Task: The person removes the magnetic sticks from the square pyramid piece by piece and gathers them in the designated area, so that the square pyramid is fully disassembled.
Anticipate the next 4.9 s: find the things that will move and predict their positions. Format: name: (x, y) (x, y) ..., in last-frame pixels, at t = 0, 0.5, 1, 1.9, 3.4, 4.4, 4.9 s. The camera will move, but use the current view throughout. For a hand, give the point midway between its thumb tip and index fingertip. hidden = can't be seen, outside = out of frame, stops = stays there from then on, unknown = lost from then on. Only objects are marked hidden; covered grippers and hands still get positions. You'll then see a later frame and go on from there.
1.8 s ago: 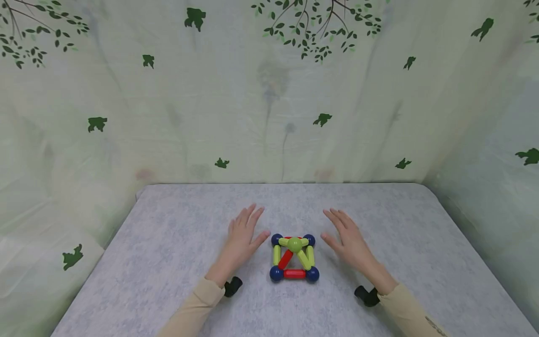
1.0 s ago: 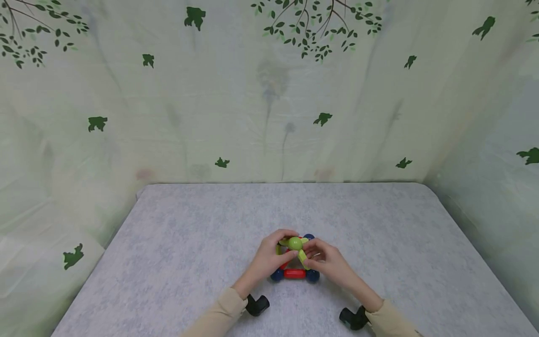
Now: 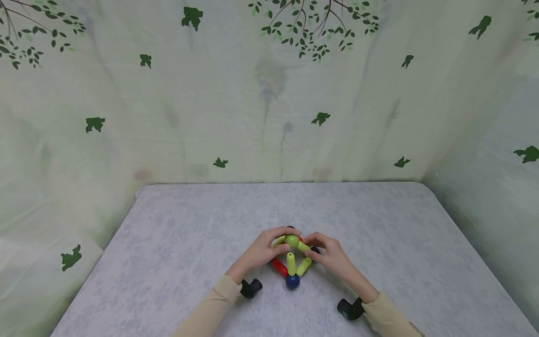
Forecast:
green magnetic ball: (291, 242) (290, 241) (289, 235) (289, 233) (289, 234) (277, 214) (277, 206)
blue magnetic ball: hidden hidden hidden (280, 232) (296, 239) (301, 241) (304, 242)
blue magnetic ball: (292, 282) (273, 274) (270, 269) (263, 261) hidden (269, 245) (269, 245)
blue magnetic ball: (315, 251) (307, 269) (305, 272) (291, 276) (268, 279) stops
blue magnetic ball: (291, 227) (302, 233) (305, 236) (310, 243) (303, 273) (306, 279) (306, 279)
lime green magnetic stick: (291, 264) (277, 262) (276, 257) (275, 241) stops
lime green magnetic stick: (304, 248) (298, 251) (296, 255) (287, 259) (273, 262) stops
lime green magnetic stick: (288, 236) (296, 236) (298, 236) (300, 240) (296, 259) (300, 265) (300, 265)
lime green magnetic stick: (304, 266) (291, 271) (288, 269) (276, 265) (265, 262) (269, 260) (269, 260)
lime green magnetic stick: (279, 241) hidden hidden hidden (298, 251) (304, 258) (304, 258)
red magnetic stick: (278, 249) (277, 241) (277, 235) (278, 234) hidden (298, 245) (298, 245)
red magnetic stick: (280, 267) hidden hidden hidden (281, 241) (287, 245) (287, 245)
red magnetic stick: hidden hidden hidden (300, 260) (286, 275) stops
left hand: (288, 241) (288, 240) (285, 234) (286, 233) (284, 234) (271, 212) (271, 205)

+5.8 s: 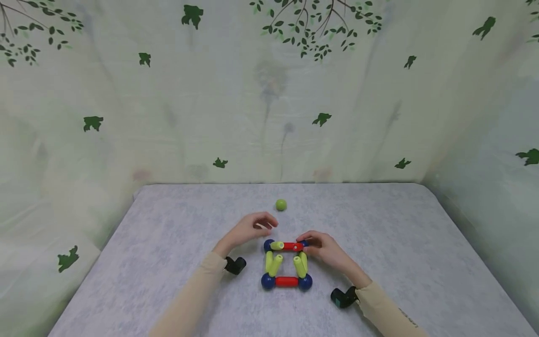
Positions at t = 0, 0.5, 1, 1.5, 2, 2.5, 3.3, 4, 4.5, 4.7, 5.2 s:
lime green magnetic stick: (277, 245) (277, 243) (274, 234) (240, 214) (235, 211) stops
lime green magnetic stick: (276, 265) (276, 265) (276, 265) (276, 265) (276, 265) (276, 265) (278, 267) (257, 246) (235, 219) stops
left hand: (267, 227) (272, 243) (268, 232) (236, 214) (229, 209) (239, 220) (272, 267) (251, 247) (227, 220) (226, 217) (228, 215)

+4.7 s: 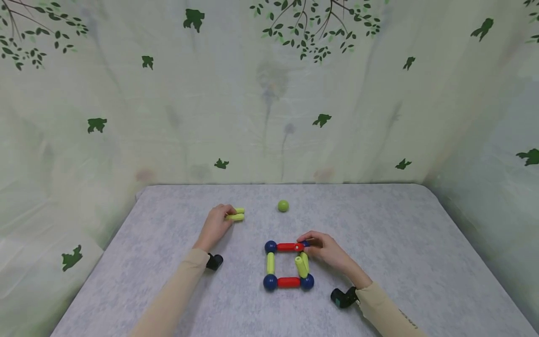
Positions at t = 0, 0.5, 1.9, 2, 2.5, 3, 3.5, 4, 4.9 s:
lime green magnetic stick: (301, 268) (301, 268) (286, 267) (280, 261) (241, 228) (235, 222) stops
red magnetic stick: (299, 248) (299, 248) (299, 248) (299, 248) (299, 248) (299, 248) (299, 248) (298, 247) (252, 230)
left hand: (227, 217) (229, 215) (275, 266) (271, 261) (233, 228) (227, 222) (240, 222) (290, 249) (241, 232)

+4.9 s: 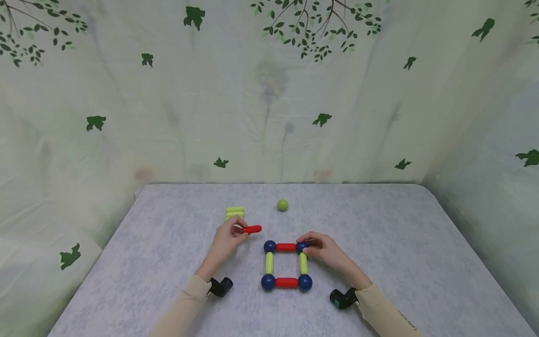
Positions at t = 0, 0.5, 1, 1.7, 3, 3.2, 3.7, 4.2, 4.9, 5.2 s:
blue magnetic ball: (269, 246) (269, 246) (269, 246) (269, 247) (274, 209) stops
red magnetic stick: (252, 229) (235, 224) stops
red magnetic stick: (286, 247) (286, 247) (286, 247) (286, 247) (286, 247) (286, 247) (287, 248) (274, 241) (235, 231) (236, 230)
left hand: (241, 231) (221, 223) (239, 229) (265, 249) (267, 208) (265, 217) (277, 248) (262, 241) (223, 231) (228, 231)

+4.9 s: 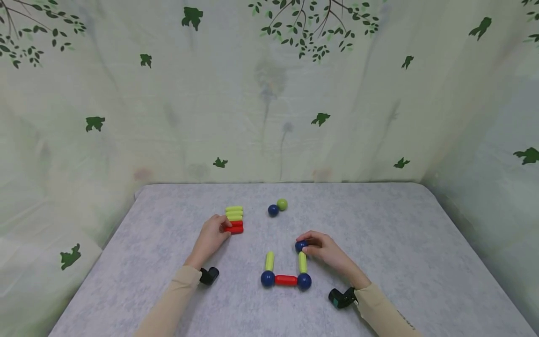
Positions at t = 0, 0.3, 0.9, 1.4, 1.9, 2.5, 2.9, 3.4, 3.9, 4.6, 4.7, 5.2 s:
blue magnetic ball: (268, 278) (268, 278) (268, 278) (268, 278) (268, 278) (268, 278) (268, 278) (269, 279) (273, 245) (283, 216) stops
lime green magnetic stick: (269, 261) (269, 261) (269, 262) (260, 253) (235, 236) stops
left hand: (222, 231) (228, 231) (265, 259) (252, 251) (223, 236) (224, 235) (260, 272) (268, 284) (270, 245) (278, 214) (278, 214) (278, 235)

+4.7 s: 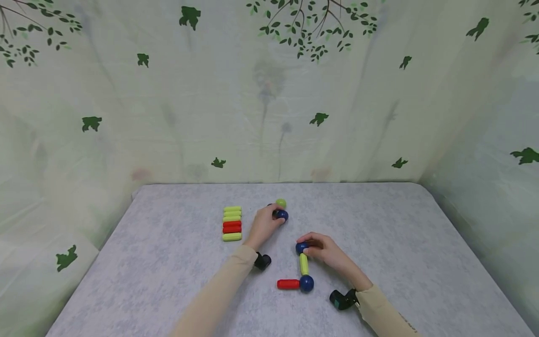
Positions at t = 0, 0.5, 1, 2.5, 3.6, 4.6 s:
blue magnetic ball: (307, 284) (307, 284) (307, 284) (307, 284) (274, 260) (270, 220)
lime green magnetic stick: (304, 265) (304, 265) (304, 265) (304, 265) (291, 260) (293, 259)
red magnetic stick: (288, 285) (288, 285) (289, 285) hidden (231, 243) (231, 243)
left hand: (277, 214) (277, 236) (286, 285) (243, 245) (273, 260) (266, 218)

